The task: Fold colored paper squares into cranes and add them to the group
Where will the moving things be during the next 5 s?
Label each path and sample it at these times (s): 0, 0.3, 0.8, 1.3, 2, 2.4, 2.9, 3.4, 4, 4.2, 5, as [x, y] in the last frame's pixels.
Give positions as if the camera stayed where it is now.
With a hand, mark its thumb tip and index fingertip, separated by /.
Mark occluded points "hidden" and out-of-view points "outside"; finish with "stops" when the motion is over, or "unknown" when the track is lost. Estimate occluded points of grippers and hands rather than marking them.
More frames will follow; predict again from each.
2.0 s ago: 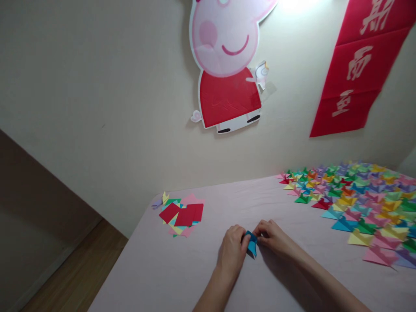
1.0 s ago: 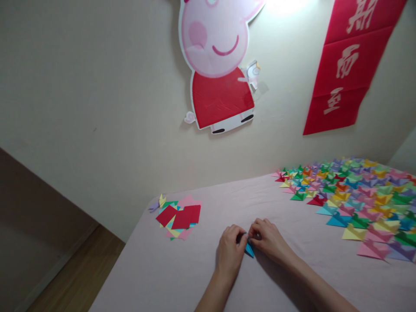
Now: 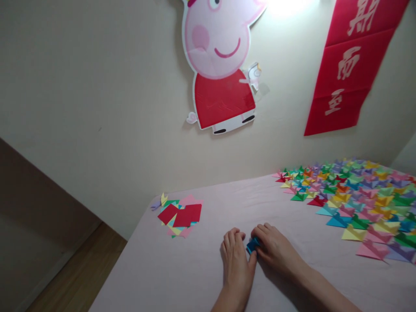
blue origami paper crane: [252, 245] [253, 246] [254, 249] [255, 245] [257, 238] [256, 244] [255, 248] [254, 248] [257, 251] stops
left hand: [249, 254]/[247, 237] [248, 255]/[246, 238] [261, 275]/[250, 245] [275, 289]/[258, 253] [278, 283]/[258, 251] [277, 285]/[259, 253] [266, 282]/[259, 255] [266, 293]/[257, 263] [259, 256]/[256, 246] [258, 255]/[256, 246] [263, 255]/[258, 248]
right hand: [261, 246]/[253, 243] [258, 247]/[248, 249] [257, 246]/[249, 245] [251, 235]/[250, 238] [255, 235]/[253, 223] [258, 229]/[254, 218] [257, 234]/[252, 223] [258, 231]/[250, 221] [267, 251]/[261, 254] stops

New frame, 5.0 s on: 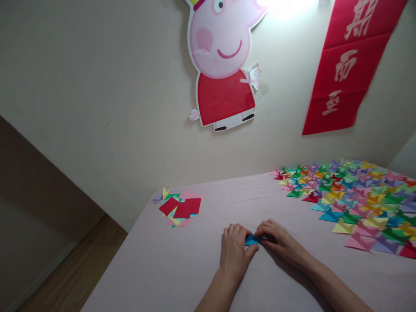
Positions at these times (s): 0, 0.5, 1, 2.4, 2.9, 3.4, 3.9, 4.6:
blue origami paper crane: [252, 240] [252, 240] [253, 239] [252, 237] [254, 239] [251, 232] [248, 227] [249, 234]
left hand: [257, 244]/[252, 238] [254, 239]/[253, 239] [249, 238]/[249, 241] [249, 235]/[249, 239] [252, 238]/[252, 242] [244, 233]/[246, 237] [246, 231]/[248, 235] [249, 232]/[249, 239]
right hand: [260, 238]/[257, 241] [260, 235]/[259, 238] [255, 236]/[256, 240] [254, 235]/[255, 237] [254, 235]/[258, 242] [268, 221]/[270, 228] [250, 227]/[252, 233] [251, 229]/[253, 233]

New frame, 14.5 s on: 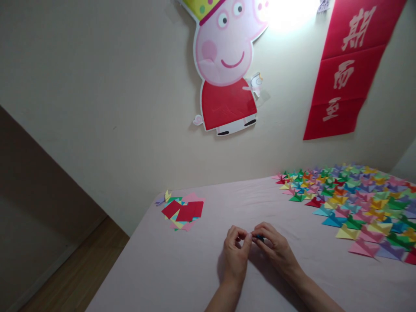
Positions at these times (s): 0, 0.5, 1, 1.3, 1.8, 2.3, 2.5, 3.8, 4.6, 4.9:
right hand: [254, 237]/[251, 240] [255, 235]/[251, 237] [255, 234]/[251, 237] [254, 234]/[251, 236] [255, 236]/[250, 238] [255, 235]/[253, 239] [256, 232]/[256, 238] [254, 231]/[257, 237] [255, 230]/[251, 228] [255, 232]/[261, 231]

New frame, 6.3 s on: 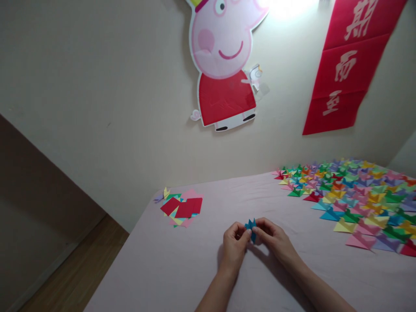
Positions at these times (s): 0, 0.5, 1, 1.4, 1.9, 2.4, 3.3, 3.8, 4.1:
left hand: [252, 230]/[249, 236] [250, 229]/[246, 232] [252, 231]/[240, 224] [254, 235]/[252, 239] [255, 237]/[249, 243] [258, 239]/[257, 243] [258, 234]/[255, 242] stops
right hand: [252, 227]/[254, 228] [251, 228]/[257, 231] [250, 230]/[252, 228] [252, 230]/[254, 235] [252, 229]/[256, 236] [254, 227]/[255, 236] [257, 224]/[265, 237] [259, 224]/[260, 235] [257, 229]/[257, 233]

